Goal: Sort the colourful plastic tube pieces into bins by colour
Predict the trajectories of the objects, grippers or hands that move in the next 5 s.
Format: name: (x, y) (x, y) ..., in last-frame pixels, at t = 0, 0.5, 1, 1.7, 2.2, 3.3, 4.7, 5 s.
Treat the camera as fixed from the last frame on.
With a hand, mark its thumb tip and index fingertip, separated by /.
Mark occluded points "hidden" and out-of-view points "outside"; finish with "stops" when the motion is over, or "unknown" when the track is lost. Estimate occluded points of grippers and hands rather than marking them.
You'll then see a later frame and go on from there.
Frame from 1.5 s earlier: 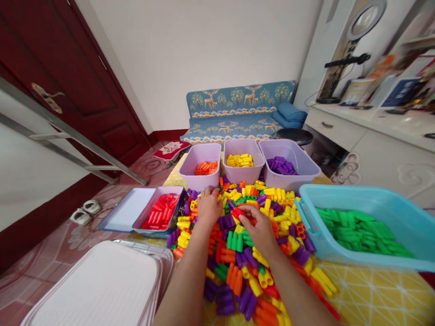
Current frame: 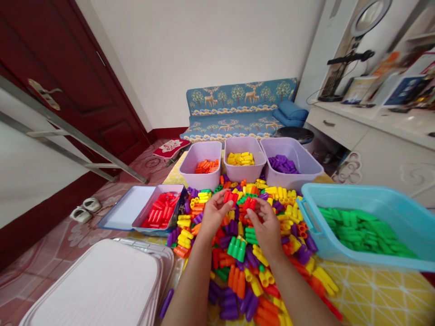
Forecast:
red tube piece: (249, 205) (252, 204) (239, 210) hidden hidden hidden hidden hidden
red tube piece: (231, 198) (244, 202) (236, 196) (145, 197) hidden hidden hidden hidden
orange tube piece: hidden hidden hidden (245, 212) (245, 212) (241, 214) (238, 205) (223, 185)
orange tube piece: hidden hidden hidden hidden hidden (251, 215) (254, 206) (247, 208)
left hand: (235, 201)/(231, 190) (240, 196)/(243, 191) (235, 200)/(237, 197) (150, 200)/(135, 196) (223, 214)/(221, 199) (240, 220)/(239, 196) (236, 204)/(235, 204) (222, 187)/(218, 182)
right hand: (250, 209)/(253, 200) (256, 211)/(259, 198) (263, 208)/(261, 198) (267, 208)/(262, 199) (267, 206)/(262, 198) (247, 221)/(237, 199) (248, 207)/(248, 200) (246, 208)/(243, 207)

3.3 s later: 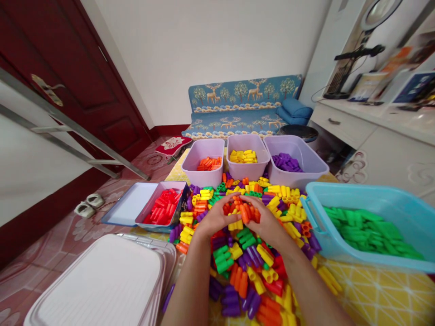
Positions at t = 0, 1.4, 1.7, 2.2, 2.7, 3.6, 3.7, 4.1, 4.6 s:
orange tube piece: (243, 212) (241, 203) (226, 183) hidden hidden hidden hidden hidden hidden
orange tube piece: (254, 213) (257, 204) (250, 207) (250, 204) (237, 206) hidden hidden hidden hidden
left hand: (243, 217)/(241, 194) (239, 202)/(238, 202) (225, 185)/(221, 180) (233, 188)/(231, 178) (235, 208)/(243, 195) (231, 204)/(231, 195) (231, 203)/(230, 196) (231, 203)/(231, 198) (224, 196)/(228, 194)
right hand: (250, 219)/(239, 197) (251, 205)/(250, 198) (249, 206)/(245, 205) (247, 208)/(248, 197) (246, 209)/(246, 200) (268, 197)/(270, 187) (268, 196)/(274, 185) (264, 194)/(275, 187) (249, 201)/(244, 195)

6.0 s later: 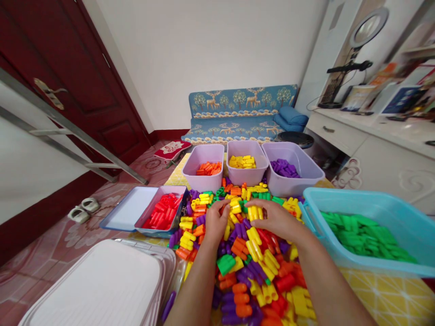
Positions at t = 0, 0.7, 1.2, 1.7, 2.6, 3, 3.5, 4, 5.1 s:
orange tube piece: hidden hidden hidden hidden (220, 307) (220, 307) (220, 307) (244, 240) (250, 221)
left hand: (228, 206)/(231, 202) (228, 206)/(231, 203) (228, 206)/(231, 203) (226, 203)/(229, 202) (224, 202)/(228, 201) (222, 201)/(226, 200) (222, 201)/(226, 201) (222, 201)/(227, 201) (240, 211)/(242, 205)
right hand: (254, 220)/(246, 204) (286, 276)/(285, 245) (301, 297)/(315, 262) (259, 220)/(261, 200) (253, 250)/(242, 238) (247, 213)/(242, 202) (230, 282)/(225, 270) (246, 243)/(239, 237) (249, 222)/(248, 219)

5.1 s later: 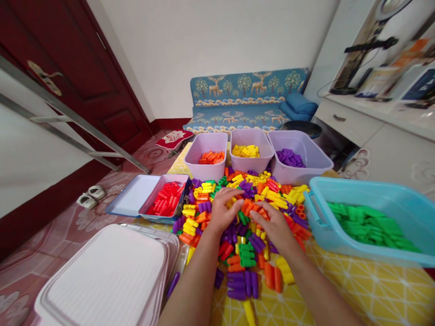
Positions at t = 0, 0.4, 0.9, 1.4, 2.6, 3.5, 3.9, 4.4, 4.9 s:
orange tube piece: (253, 209) (258, 197) (249, 199) (246, 202) hidden hidden hidden hidden hidden
purple tube piece: hidden hidden hidden hidden hidden (237, 202) (236, 194) (247, 200) (245, 200)
purple tube piece: hidden hidden hidden hidden hidden (244, 209) (245, 207) (253, 207) (254, 207)
left hand: (243, 200)/(244, 194) (243, 200)/(243, 194) (247, 201)/(248, 195) (252, 205)/(255, 196) (242, 206)/(249, 202) (233, 210)/(242, 192) (237, 200)/(237, 186) (246, 201)/(250, 191) (201, 210)/(205, 201)
right hand: (252, 210)/(251, 207) (252, 203)/(256, 189) (249, 204)/(246, 199) (255, 204)/(259, 189) (266, 205)/(268, 194) (246, 213)/(242, 206) (246, 211)/(247, 202) (248, 210)/(251, 196) (248, 209)/(250, 197)

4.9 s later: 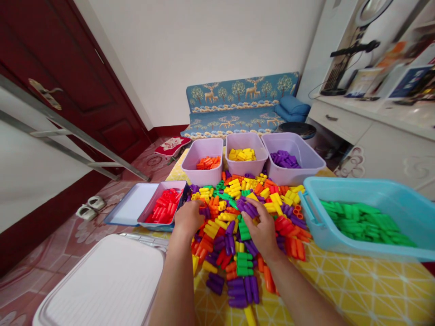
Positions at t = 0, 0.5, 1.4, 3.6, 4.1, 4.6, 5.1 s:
purple tube piece: (204, 212) (214, 193) (239, 205) hidden hidden hidden hidden
yellow tube piece: hidden hidden hidden hidden hidden (249, 186) (249, 150)
left hand: (199, 216)/(203, 206) (220, 198)/(218, 196) (243, 211)/(245, 203) unknown
right hand: (245, 212)/(247, 200) (247, 211)/(251, 198) (250, 211)/(249, 205) (245, 194)/(236, 184) (240, 189)/(236, 186) (248, 185)/(247, 182) (257, 161)/(257, 146)

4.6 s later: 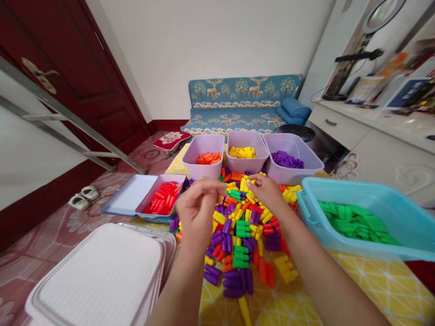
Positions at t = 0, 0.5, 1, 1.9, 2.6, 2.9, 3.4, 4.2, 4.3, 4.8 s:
yellow tube piece: (249, 183) (252, 147) hidden hidden hidden hidden hidden hidden hidden hidden
red tube piece: hidden hidden hidden (257, 240) (244, 219) (240, 205) (234, 203) (235, 203) (216, 194) hidden
left hand: (220, 190)/(227, 186) (239, 206)/(239, 192) (239, 202)/(236, 189) (230, 206)/(234, 192) (229, 202)/(233, 187) (228, 203)/(235, 193) (237, 207)/(239, 198) (243, 204)/(241, 193) (223, 194)/(220, 185) (203, 193)/(204, 183)
right hand: (248, 183)/(247, 180) (258, 159)/(260, 144) (258, 188)/(263, 180) (262, 240)/(254, 222) (254, 202)/(252, 196) (243, 224)/(239, 215) (248, 205)/(246, 196) (249, 205)/(247, 196) stops

